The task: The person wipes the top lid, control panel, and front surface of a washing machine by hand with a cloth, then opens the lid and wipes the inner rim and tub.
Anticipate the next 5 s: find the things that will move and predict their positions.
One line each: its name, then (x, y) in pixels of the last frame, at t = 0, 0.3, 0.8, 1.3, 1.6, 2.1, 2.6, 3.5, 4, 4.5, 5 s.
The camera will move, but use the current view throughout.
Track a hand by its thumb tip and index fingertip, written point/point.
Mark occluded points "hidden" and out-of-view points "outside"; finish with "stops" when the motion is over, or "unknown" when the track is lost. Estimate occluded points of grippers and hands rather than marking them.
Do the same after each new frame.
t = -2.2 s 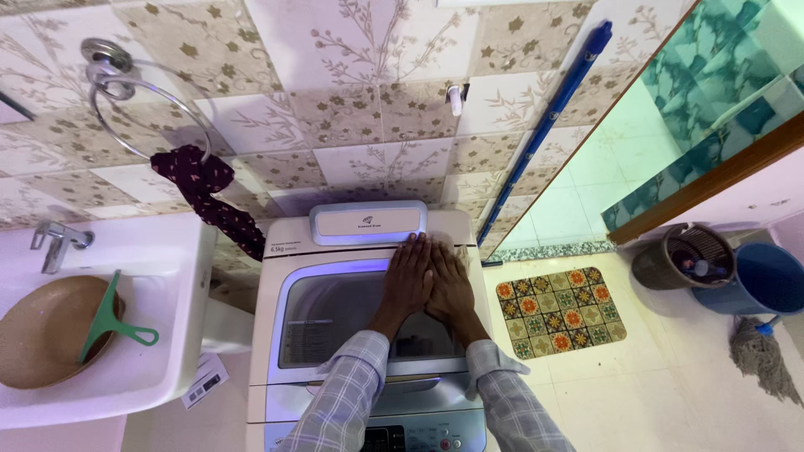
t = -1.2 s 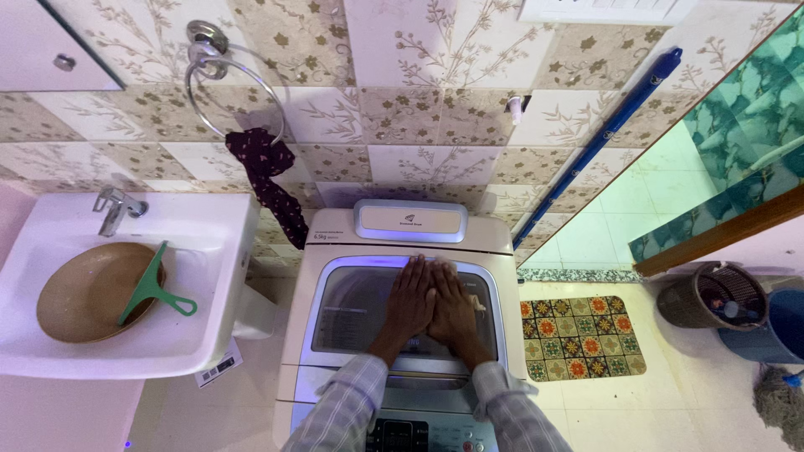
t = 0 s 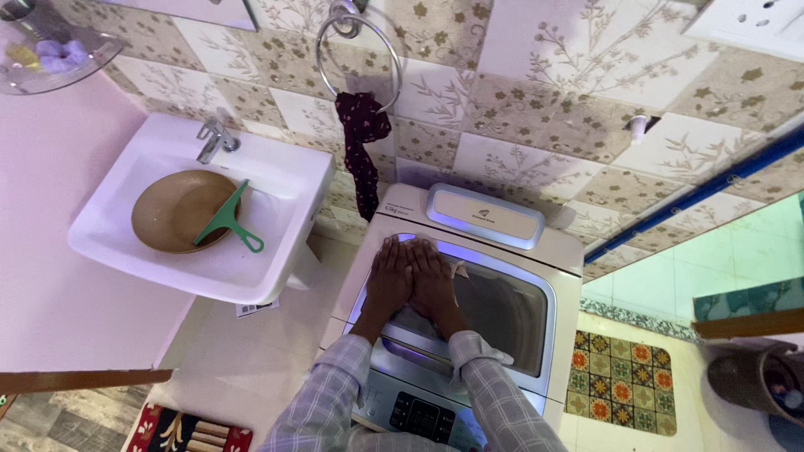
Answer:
beige cleaning cloth: (416, 255) (426, 266) (505, 321) (515, 293) (508, 319) (511, 313) (517, 256) (513, 260) (517, 270) (527, 338) (549, 259)
left hand: (409, 269)/(401, 244) (419, 281)/(411, 256) (496, 336)/(492, 304) (505, 309)/(501, 279) (497, 333)/(495, 302) (497, 328)/(499, 298) (515, 272)/(516, 241) (509, 273)/(508, 243) (514, 282)/(511, 255) (532, 356)/(543, 328) (546, 269)/(547, 245)
right hand: (409, 273)/(410, 247) (419, 288)/(422, 260) (485, 347)/(504, 316) (502, 312)/(510, 284) (490, 341)/(505, 311) (496, 330)/(509, 305) (513, 274)/(524, 251) (506, 281)/(515, 258) (509, 293)/(526, 265) (524, 367)/(545, 339) (536, 284)/(557, 250)

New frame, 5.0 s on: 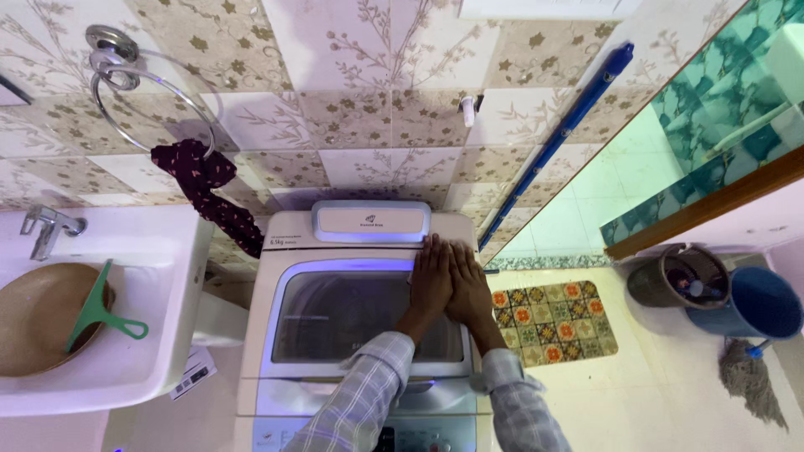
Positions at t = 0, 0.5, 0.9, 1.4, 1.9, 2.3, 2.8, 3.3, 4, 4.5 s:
beige cleaning cloth: (447, 255) (444, 325) (444, 280) (439, 232) (395, 294) (367, 270) (402, 321) (415, 312) (414, 339) (431, 357)
left hand: (448, 265)/(444, 242) (441, 341)/(440, 313) (436, 300)/(439, 275) (437, 250)/(435, 225) (378, 313)/(371, 285) (362, 283)/(352, 257) (385, 343)/(385, 309) (405, 332)/(405, 303) (393, 359)/(402, 334) (408, 378)/(408, 351)
right hand: (441, 284)/(451, 246) (440, 354)/(452, 321) (442, 301)/(450, 273) (439, 248)/(440, 225) (378, 311)/(379, 284) (363, 280)/(364, 253) (390, 341)/(393, 311) (407, 335)/(410, 304) (412, 369)/(414, 343) (414, 377)/(417, 345)

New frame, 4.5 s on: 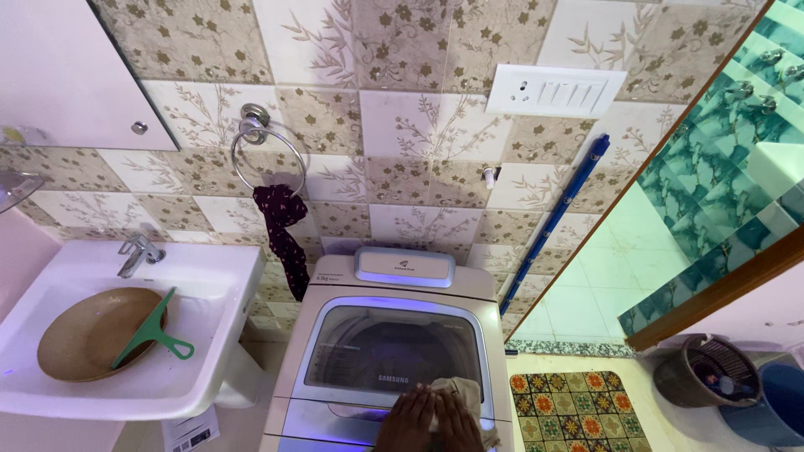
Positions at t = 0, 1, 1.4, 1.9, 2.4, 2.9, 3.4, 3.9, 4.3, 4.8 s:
beige cleaning cloth: (452, 398) (446, 358) (439, 339) (439, 334) (438, 361) (436, 330) (435, 361) (443, 326) (450, 384) (455, 326)
left hand: (429, 416)/(430, 390) (425, 383)/(429, 348) (434, 351)/(437, 327) (426, 363)/(430, 329) (426, 386)/(423, 354) (426, 346)/(425, 321) (417, 399)/(422, 359) (427, 352)/(430, 321) (430, 413)/(440, 381) (443, 348)/(447, 322)
right hand: (434, 418)/(439, 385) (432, 386)/(437, 350) (427, 368)/(441, 332) (427, 364)/(430, 327) (427, 390)/(432, 356) (424, 365)/(430, 328) (420, 397)/(433, 361) (429, 353)/(436, 321) (439, 413)/(448, 380) (448, 352)/(452, 322)

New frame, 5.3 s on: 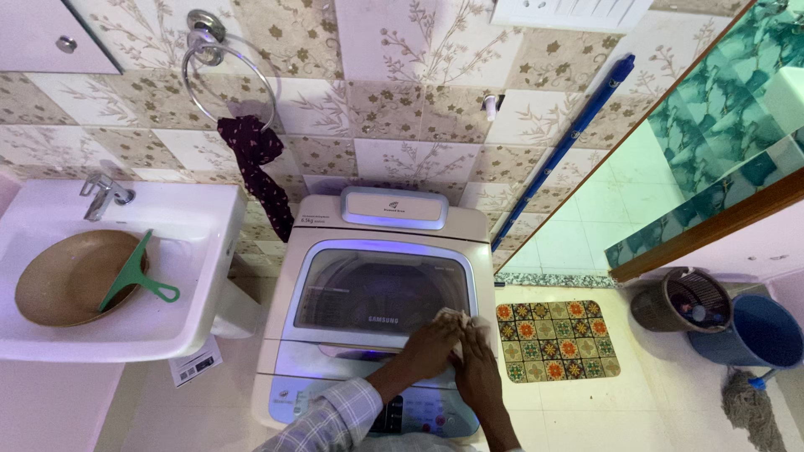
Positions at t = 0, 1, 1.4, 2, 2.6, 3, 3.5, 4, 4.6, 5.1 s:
beige cleaning cloth: (461, 328) (443, 334) (389, 409) (405, 406) (418, 403) (414, 405) (416, 399) (410, 405) stops
left hand: (448, 359)/(457, 328) (422, 353)/(432, 327) outside/(371, 424) (387, 426)/(388, 410) (396, 423)/(401, 412) (392, 422)/(396, 413) (398, 413)/(406, 404) (390, 413)/(398, 405) (387, 424)/(394, 410) (388, 418)/(396, 406)
right hand: (450, 356)/(459, 327) (433, 359)/(441, 330) outside/(388, 412) (382, 420)/(389, 402) (404, 406)/(414, 395) (400, 415)/(412, 396) (405, 406)/(416, 391) (396, 411)/(407, 397) (394, 412)/(407, 399) (401, 408)/(408, 393)

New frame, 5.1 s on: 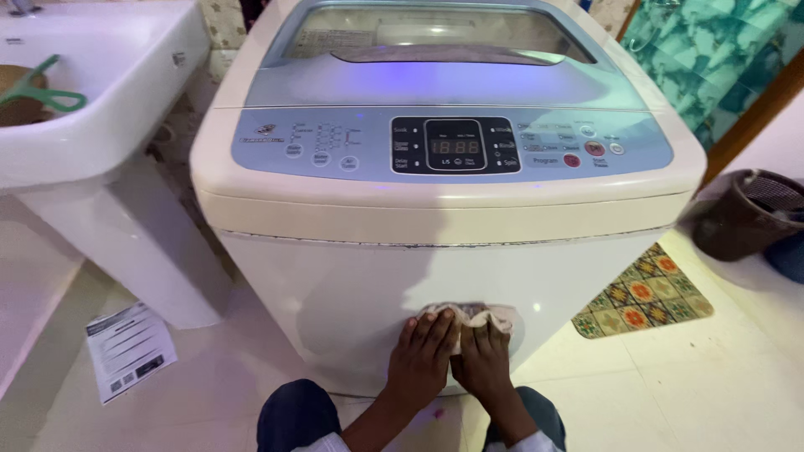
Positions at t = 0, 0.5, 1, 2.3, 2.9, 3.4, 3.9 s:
beige cleaning cloth: (467, 320) (483, 313) (463, 301) (587, 288) (397, 296) (388, 328) (467, 302)
left hand: (442, 347)/(454, 321) (451, 336)/(460, 313) (436, 323)/(439, 294) (554, 317)/(567, 282) (389, 322)/(380, 295) (381, 351)/(362, 327) (462, 331)/(440, 301)
right hand: (454, 349)/(464, 317) (460, 335)/(471, 307) (433, 332)/(453, 293) (537, 317)/(561, 292) (386, 327)/(387, 297) (380, 351)/(379, 326) (457, 325)/(449, 301)

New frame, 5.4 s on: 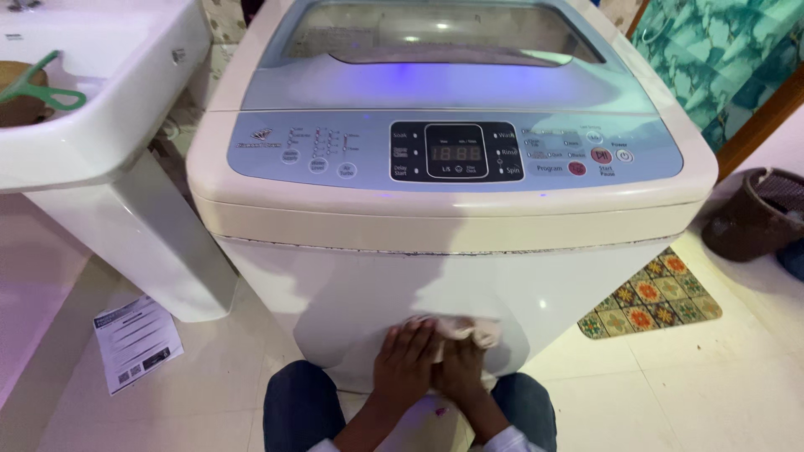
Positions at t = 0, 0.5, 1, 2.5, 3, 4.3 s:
beige cleaning cloth: (460, 333) (420, 263) (479, 315) (460, 305) (486, 289) (360, 315)
left hand: (428, 351)/(436, 329) (406, 315)/(400, 274) (463, 345)/(468, 314) (451, 338)/(450, 300) (463, 328)/(474, 287) (368, 344)/(341, 305)
right hand: (431, 350)/(444, 325) (410, 318)/(418, 272) (456, 343)/(472, 316) (447, 333)/(466, 299) (457, 330)/(494, 292) (349, 348)/(362, 310)

